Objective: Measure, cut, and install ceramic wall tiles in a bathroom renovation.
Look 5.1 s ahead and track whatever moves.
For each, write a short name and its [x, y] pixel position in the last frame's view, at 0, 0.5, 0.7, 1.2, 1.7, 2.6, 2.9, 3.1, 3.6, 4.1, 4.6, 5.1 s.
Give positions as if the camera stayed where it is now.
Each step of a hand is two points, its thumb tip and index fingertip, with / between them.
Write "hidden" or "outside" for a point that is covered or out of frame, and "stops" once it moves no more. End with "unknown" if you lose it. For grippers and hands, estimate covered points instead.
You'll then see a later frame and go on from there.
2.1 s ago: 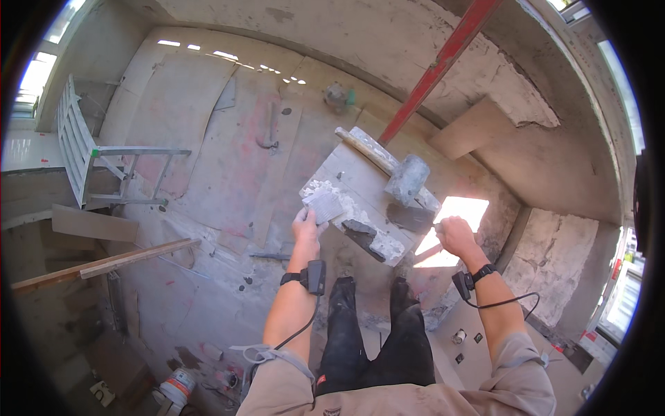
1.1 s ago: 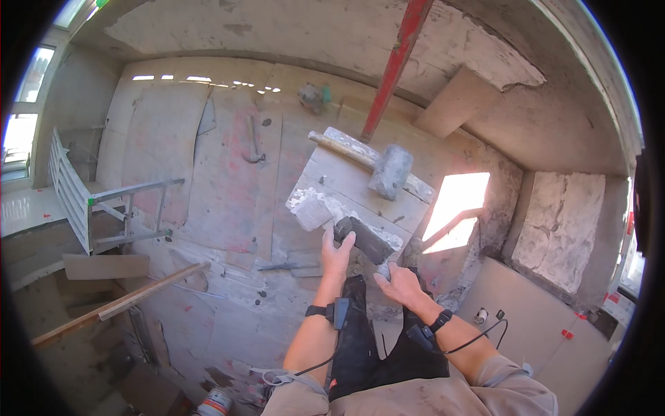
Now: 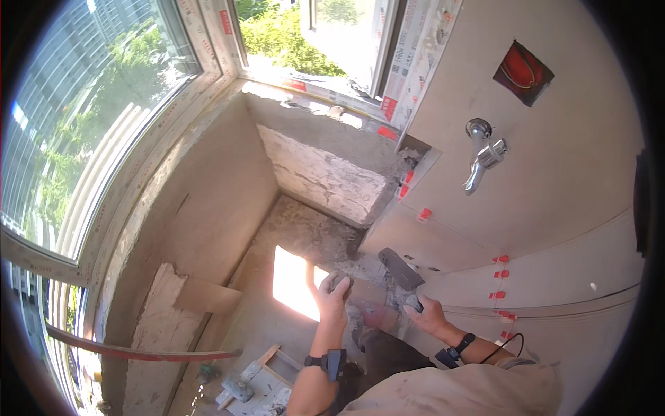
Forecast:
steel mortar trowel: [403, 275] [444, 319] [442, 319] [436, 321] [431, 322] [396, 349] [401, 356] [383, 355] [368, 325] [372, 330] [361, 333] [360, 328]
lump of grey mortar: [336, 284] [428, 148] [440, 139] hidden hidden hidden hidden hidden hidden hidden hidden hidden
left hand: [346, 278]/[338, 270] [419, 144]/[419, 139] [425, 135]/[432, 134] [402, 116]/[435, 105] [403, 102]/[440, 108] [388, 104]/[431, 116] [393, 100]/[432, 115] [395, 95]/[437, 114] [404, 100]/[436, 123] [401, 104]/[429, 121] [400, 103]/[426, 129] [392, 108]/[415, 132]
right hand: [405, 307]/[414, 301] [430, 342]/[436, 345] [416, 357]/[423, 357] [407, 352]/[418, 351] [411, 345]/[418, 350] [372, 360]/[373, 368] [374, 362]/[373, 369] [356, 358]/[358, 365] [334, 326]/[335, 339] [338, 330]/[345, 341] [328, 331]/[332, 343] [327, 328]/[332, 339]

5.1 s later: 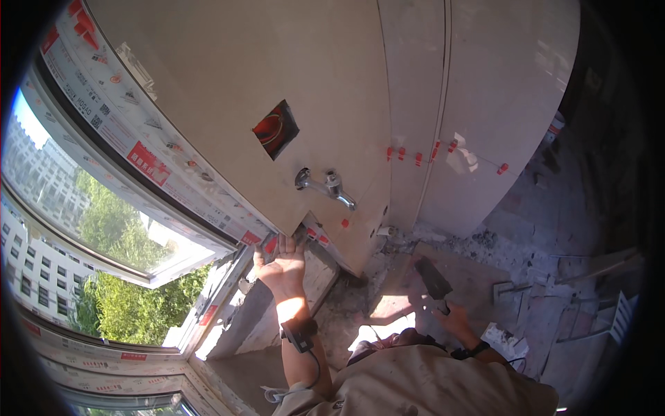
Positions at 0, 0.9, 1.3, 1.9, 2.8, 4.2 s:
steel mortar trowel: [434, 282] [407, 276] [383, 252] [392, 222] [425, 242] [348, 295]
lump of grey mortar: hidden hidden [294, 245] [303, 220] hidden hidden
left hand: [256, 243]/[279, 227] [304, 261]/[301, 252] [294, 252]/[282, 239] [312, 237]/[291, 220] [287, 240]/[289, 205] [264, 306]/[280, 297]
right hand: [433, 309]/[442, 304] [415, 304]/[423, 298] [379, 281]/[383, 272] [384, 254]/[385, 245] [419, 281]/[421, 281] [374, 308]/[375, 314]

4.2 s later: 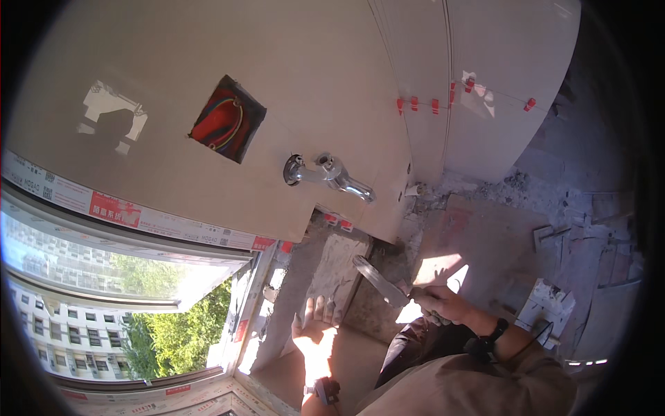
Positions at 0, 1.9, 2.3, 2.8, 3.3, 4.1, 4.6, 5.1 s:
steel mortar trowel: [384, 284] [312, 263] [320, 269] [312, 256] [322, 265] [513, 250] [552, 290] [509, 313]
left hand: [295, 311]/[311, 296] [298, 343]/[310, 339] [297, 329]/[310, 325] [296, 292]/[311, 285] [309, 296]/[323, 292] [503, 184]/[514, 202] [558, 143]/[560, 164] [557, 147]/[554, 159]
right hand: [417, 295]/[418, 300] [345, 271]/[344, 284] [364, 279]/[373, 292] [347, 270]/[346, 288] [366, 285]/[364, 291] [518, 283]/[519, 282] [549, 280]/[541, 289] [496, 319]/[493, 323]

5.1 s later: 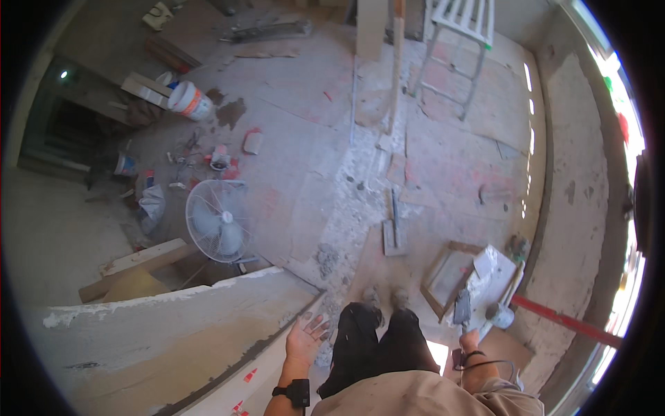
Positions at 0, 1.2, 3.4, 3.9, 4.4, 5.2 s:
left hand: [294, 315]/[308, 311] [238, 203]/[243, 207] [160, 125]/[161, 125] [143, 145]/[145, 147] [124, 161]/[126, 161] [113, 143]/[116, 142]
right hand: [463, 333]/[466, 333] [328, 77]/[330, 79] [149, 90]/[150, 90] [127, 121]/[130, 120] [100, 167]/[102, 165] [103, 178]/[103, 176]

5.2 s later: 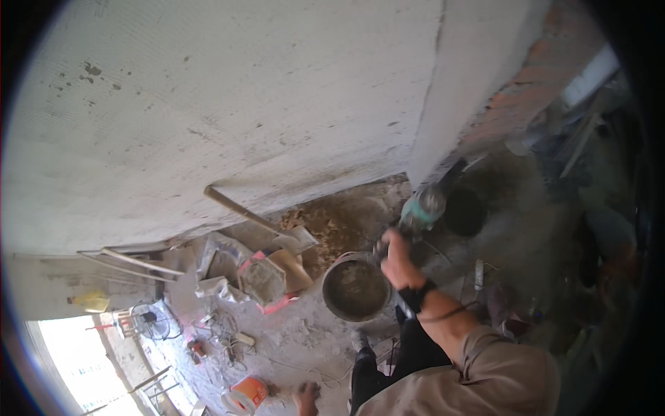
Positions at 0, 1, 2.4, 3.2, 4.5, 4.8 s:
green electric mortar mixer: [421, 209] outside [352, 393] [335, 407] [299, 342] [290, 318]
left hand: [311, 380]/[315, 381] outside [306, 371]/[306, 365] [290, 391]/[290, 384] [272, 344]/[268, 334] [280, 333]/[270, 324]
right hand: [385, 231]/[389, 238] [379, 410]/[386, 399] [386, 407]/[396, 398] outside/[392, 413] [357, 375]/[362, 364] [457, 326]/[459, 324]

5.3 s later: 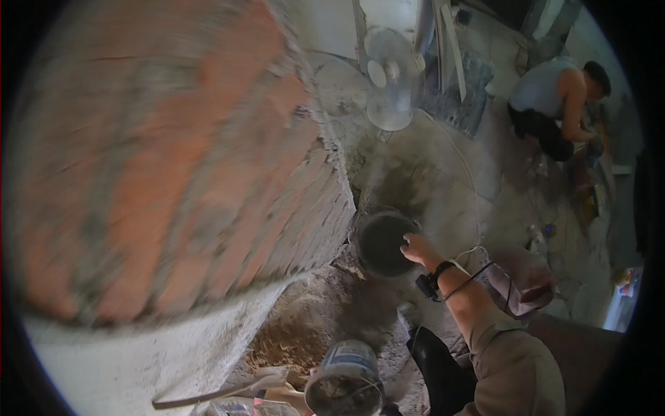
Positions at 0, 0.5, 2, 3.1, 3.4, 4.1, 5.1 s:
dark water bucket with wire handle: [386, 243] [379, 245] [388, 407] outside outside outside [370, 251]
right hand: [402, 244]/[406, 234] [363, 214]/[370, 203] [410, 404]/[419, 394] outside outside outside/[422, 407] [380, 254]/[387, 253]

